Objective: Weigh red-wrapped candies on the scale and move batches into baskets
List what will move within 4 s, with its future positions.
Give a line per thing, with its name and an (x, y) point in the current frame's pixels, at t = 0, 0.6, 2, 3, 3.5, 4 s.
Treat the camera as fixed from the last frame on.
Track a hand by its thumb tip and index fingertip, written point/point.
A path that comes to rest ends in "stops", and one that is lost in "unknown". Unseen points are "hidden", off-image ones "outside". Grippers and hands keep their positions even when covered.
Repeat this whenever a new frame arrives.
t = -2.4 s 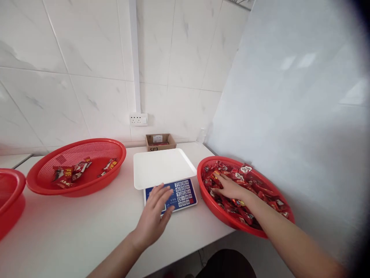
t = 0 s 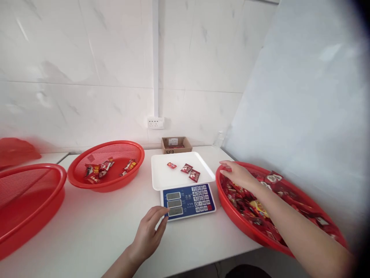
red and yellow candy packet: hidden (254, 201) (179, 175) stops
left hand: (165, 218)/(171, 211) (179, 231)/(186, 227) (174, 229)/(180, 227) (174, 229)/(180, 227) (179, 231)/(184, 230) (178, 230)/(183, 229)
right hand: (222, 170)/(218, 163) (253, 208)/(244, 191) (188, 174)/(189, 170) (218, 176)/(215, 168) unknown

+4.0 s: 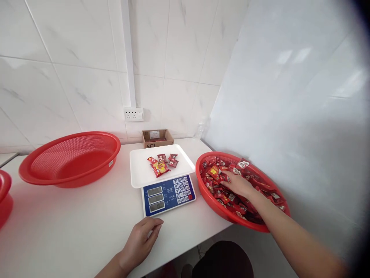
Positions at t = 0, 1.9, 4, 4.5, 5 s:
left hand: (159, 226)/(164, 224) (149, 206)/(153, 203) (178, 170)/(175, 168) (177, 159)/(172, 157) unknown

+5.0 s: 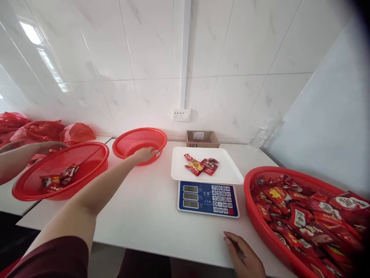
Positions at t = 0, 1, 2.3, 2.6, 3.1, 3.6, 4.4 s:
handful of small red candies: (203, 165) (205, 166) (155, 171) (155, 170) (155, 160) (153, 154) (153, 154)
right hand: (226, 240)/(223, 235) (207, 176)/(206, 164) (180, 155)/(181, 156) (159, 153)/(160, 150) (162, 155)/(162, 148) (287, 217)/(285, 196) (294, 217)/(286, 207)

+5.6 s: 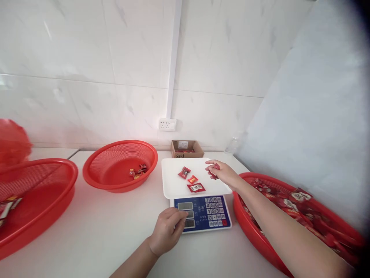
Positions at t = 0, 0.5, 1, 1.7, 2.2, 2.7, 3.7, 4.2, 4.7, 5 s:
red and white candy packet: hidden hidden hidden hidden (258, 205) (227, 166) (196, 177) stops
left hand: (183, 218)/(189, 217) (189, 226)/(195, 224) (190, 225)/(195, 224) (190, 224)/(194, 223) (189, 224)/(194, 222) (188, 222)/(193, 222) (179, 214)/(181, 203) (173, 215)/(172, 199) (135, 171)/(130, 164) (101, 186)/(95, 166)
right hand: (208, 168)/(204, 164) (248, 207)/(245, 191) (255, 205)/(254, 205) (254, 224)/(239, 212) (259, 206)/(254, 201) (228, 170)/(223, 164) (204, 175)/(204, 162) (231, 230)/(230, 223) (226, 235)/(224, 226) (226, 235)/(222, 226)

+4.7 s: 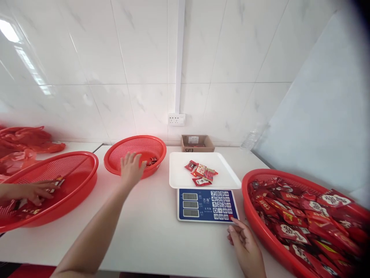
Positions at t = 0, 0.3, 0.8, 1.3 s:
red plastic basket: (136, 155) (133, 162) (132, 181) (135, 177)
left hand: (144, 162)/(141, 155) (118, 173)/(113, 156) (117, 176)/(115, 163) (161, 204)/(164, 183)

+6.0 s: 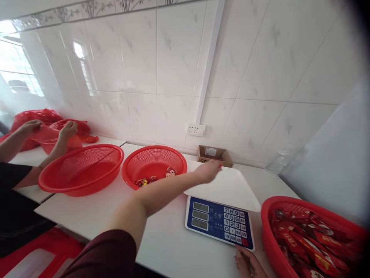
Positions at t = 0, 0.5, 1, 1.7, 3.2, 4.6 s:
bunch of red and orange candies: (219, 165) (172, 175) stops
plain red candy packet: hidden hidden hidden (310, 238) (222, 180) (222, 180)
few red-wrapped candies: hidden hidden hidden hidden (296, 228) (226, 173)
left hand: (218, 168)/(218, 167) (177, 173)/(174, 169) (184, 166)/(180, 161) (208, 241)/(215, 245) (208, 242)/(214, 246) (205, 238)/(212, 243)

